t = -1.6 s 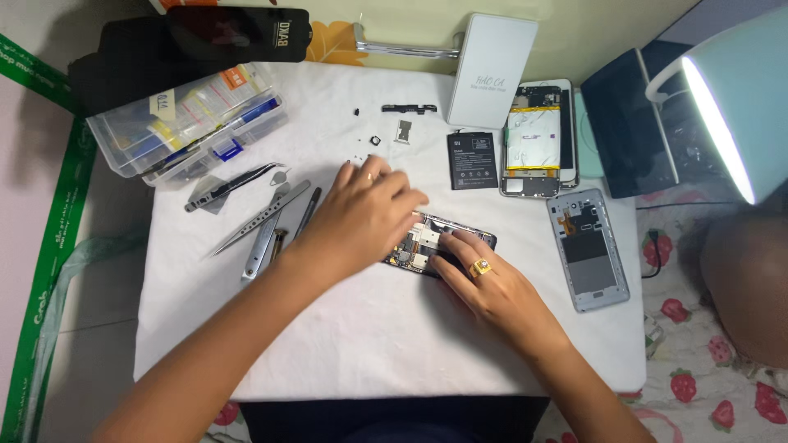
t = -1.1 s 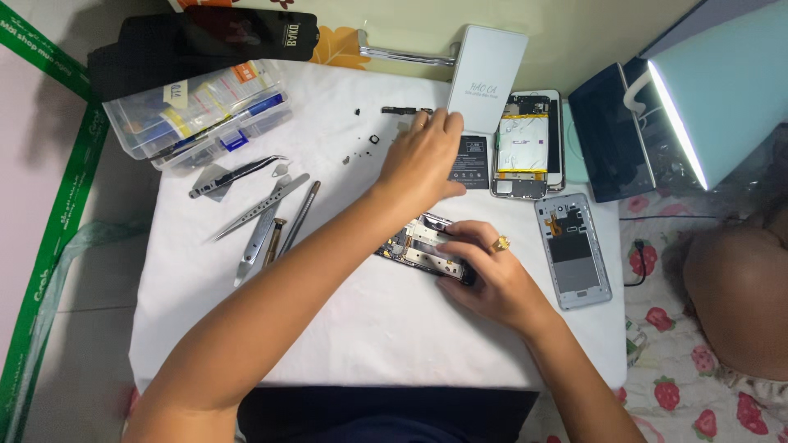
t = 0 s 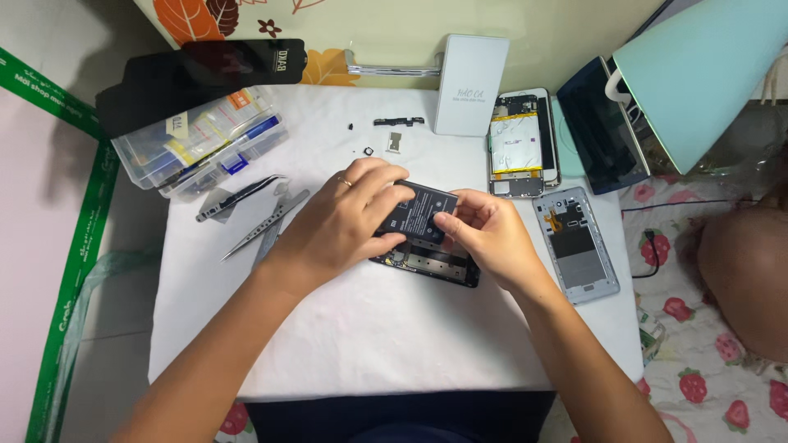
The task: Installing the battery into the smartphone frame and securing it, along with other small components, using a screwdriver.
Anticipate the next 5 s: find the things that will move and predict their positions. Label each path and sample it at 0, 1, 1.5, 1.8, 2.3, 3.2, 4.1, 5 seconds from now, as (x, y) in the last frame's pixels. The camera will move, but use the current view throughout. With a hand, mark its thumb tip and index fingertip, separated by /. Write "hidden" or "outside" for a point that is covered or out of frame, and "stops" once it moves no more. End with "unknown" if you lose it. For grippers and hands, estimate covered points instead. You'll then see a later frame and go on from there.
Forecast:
black phone battery: (419, 213) (422, 245) (429, 248) (430, 245) (427, 245) (403, 225) (410, 214) (412, 217)
open black smartphone frame with circuit board: (425, 256) (418, 247) (422, 248) (421, 246) (419, 245) (405, 207) (412, 199) (415, 200)
left hand: (399, 232)/(405, 195) (409, 274)/(412, 239) (417, 278)/(415, 248) (411, 274)/(409, 248) (414, 271)/(405, 251) (400, 217)/(390, 218) (399, 248)/(392, 177) (390, 233)/(389, 182)
right hand: (432, 217)/(431, 208) (454, 287)/(456, 204) (450, 284)/(443, 239) (433, 275)/(432, 245) (441, 274)/(444, 257) (418, 223)/(409, 223) (422, 228)/(413, 206) (432, 213)/(415, 203)

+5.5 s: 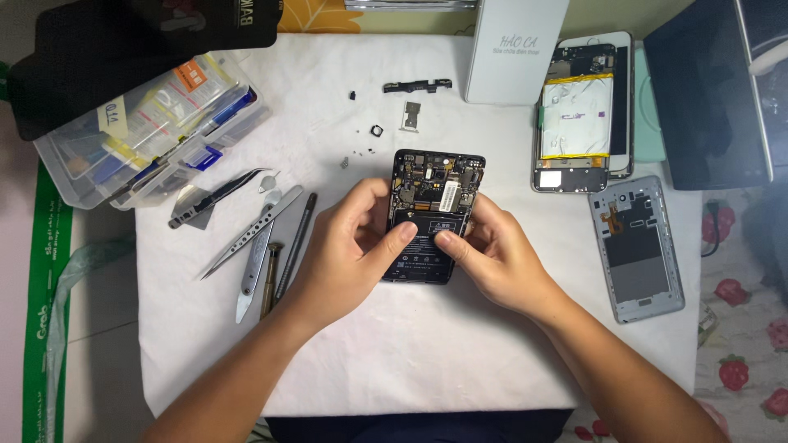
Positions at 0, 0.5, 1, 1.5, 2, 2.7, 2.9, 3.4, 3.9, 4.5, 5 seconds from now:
black phone battery: (426, 242) (432, 265) (434, 268) (437, 270) (433, 271) (430, 275) (432, 275) (442, 256) (453, 264) (456, 248) (459, 247)
open black smartphone frame with circuit board: (432, 217) (442, 233) (447, 236) (447, 237) (446, 239) (443, 244) (443, 244) (436, 232) (437, 256) (444, 247) (448, 246)
left hand: (414, 225)/(405, 215) (425, 238)/(402, 247) (419, 235)/(411, 243) (417, 236)/(412, 244) (412, 240)/(413, 246) (416, 236)/(422, 240) (416, 235)/(422, 239) (413, 226)/(402, 233) (293, 173)/(306, 170) (264, 172)/(276, 169) (241, 253)/(230, 243)
right hand: (439, 235)/(429, 204) (430, 246)/(442, 210) (434, 227)/(448, 215) (430, 224)/(446, 211) (428, 232)/(444, 223) (423, 233)/(445, 233) (423, 232)/(441, 230) (432, 241)/(436, 193) (443, 246)/(424, 207) (436, 285)/(420, 224) (438, 282)/(415, 228)

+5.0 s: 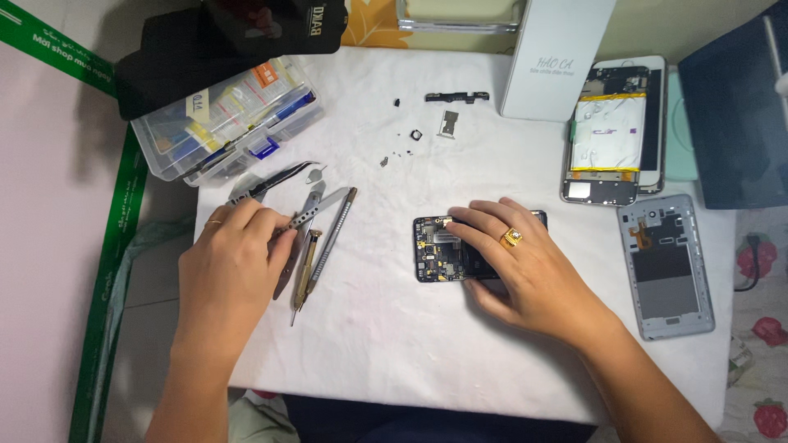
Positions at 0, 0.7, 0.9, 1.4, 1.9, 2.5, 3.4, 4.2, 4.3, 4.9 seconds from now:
black phone battery: (486, 250) (486, 250) (486, 250) (489, 254) (497, 241) stops
straight silver tweezers with holes: (299, 218) (373, 115) (369, 116) (360, 241) (361, 243) (361, 234) (364, 236) (388, 260) (387, 262) (385, 268)
small square black camera module: (415, 134) (415, 134) (414, 135) (426, 240) (425, 240) (422, 242) (422, 243) (438, 257) stops
left hand: (291, 234)/(283, 225) (406, 124)/(385, 116) (405, 122)/(385, 117) (412, 241)/(397, 240) (402, 247)/(389, 237) (397, 245)/(384, 233) (400, 248)/(389, 236) (423, 266)/(411, 249) (424, 266)/(414, 249) (428, 266)/(416, 255)
right hand: (467, 280)/(450, 226) (467, 282)/(452, 229) (468, 282)/(452, 230) (463, 282)/(456, 229) (441, 281)/(437, 250) (437, 259)/(438, 248) (436, 260)/(437, 249) (456, 274)/(465, 253) (456, 274)/(465, 253) (456, 268)/(460, 248)

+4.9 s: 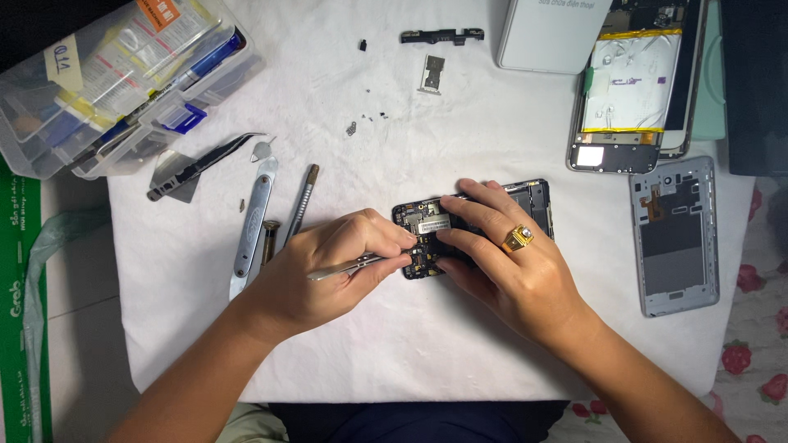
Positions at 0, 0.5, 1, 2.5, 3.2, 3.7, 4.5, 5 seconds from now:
straight silver tweezers with holes: (355, 263) (290, 240) (289, 244) (374, 290) (392, 307) (392, 309) (336, 197) (329, 248)
left hand: (407, 262)/(392, 254) (361, 235)/(334, 228) (362, 243)/(342, 231) (420, 282)/(410, 273) (427, 282)/(424, 278) (429, 283)/(428, 280) (363, 226)/(363, 227) (332, 267)/(315, 245)
right hand: (440, 258)/(444, 234) (421, 245)/(417, 241) (421, 247)/(410, 239) (455, 275)/(474, 255) (475, 283)/(456, 265) (472, 282)/(457, 268) (437, 268)/(454, 250) (439, 268)/(449, 251)

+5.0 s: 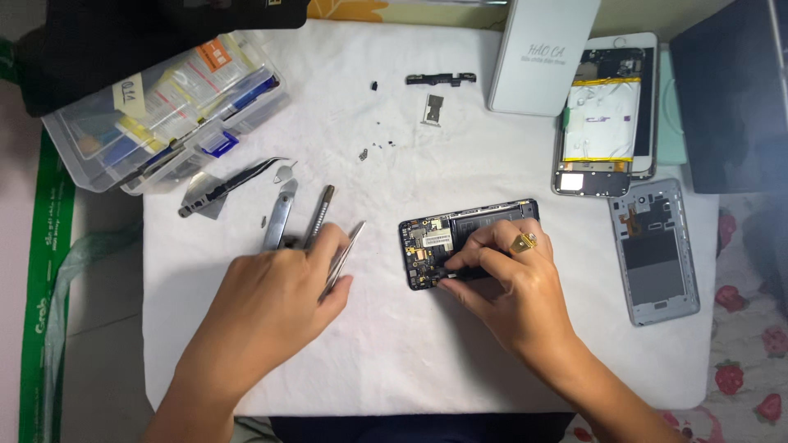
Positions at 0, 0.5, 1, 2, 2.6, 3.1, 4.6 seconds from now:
straight silver tweezers with holes: (341, 260) (329, 290) (315, 323) stops
left hand: (342, 280)/(327, 260) (429, 272)/(424, 267) (419, 222)/(415, 231) (419, 222)/(418, 222) (440, 247)/(457, 237) (434, 242)/(445, 231) (431, 255)/(444, 239)
right hand: (441, 281)/(450, 264) (465, 270)/(456, 264) (460, 244)/(465, 244) (447, 254)/(465, 215) (447, 255)/(463, 212) (440, 259)/(459, 216) (444, 262)/(459, 222)

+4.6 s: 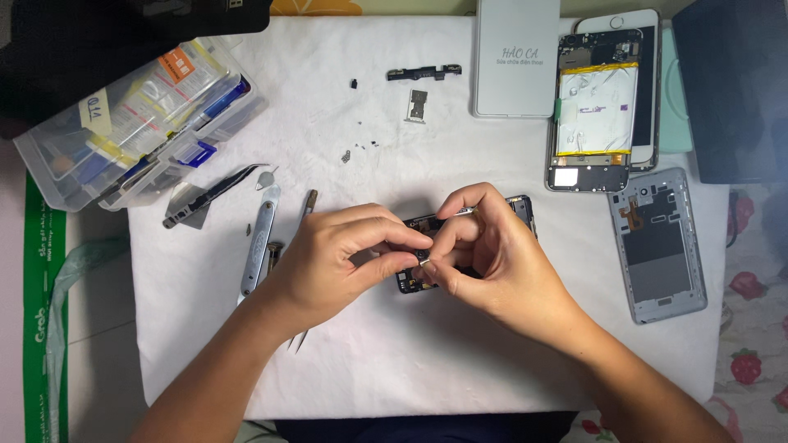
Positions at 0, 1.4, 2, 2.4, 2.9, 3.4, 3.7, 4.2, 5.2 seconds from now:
small square black camera module: (424, 257) (406, 255) stops
left hand: (416, 260)/(428, 244) (398, 258)/(404, 250) (398, 247)/(410, 252) (403, 259)/(414, 258) (404, 242)/(389, 252) (401, 239)/(395, 252) (402, 233)/(394, 251) (401, 232)/(382, 253) (407, 244)/(393, 252)
right hand: (431, 267)/(444, 225) (444, 275)/(440, 255) (436, 281)/(420, 262) (438, 278)/(413, 260) (440, 279)/(429, 264) (440, 279)/(425, 267) (434, 283)/(425, 265) (441, 277)/(426, 264) (447, 276)/(429, 260)

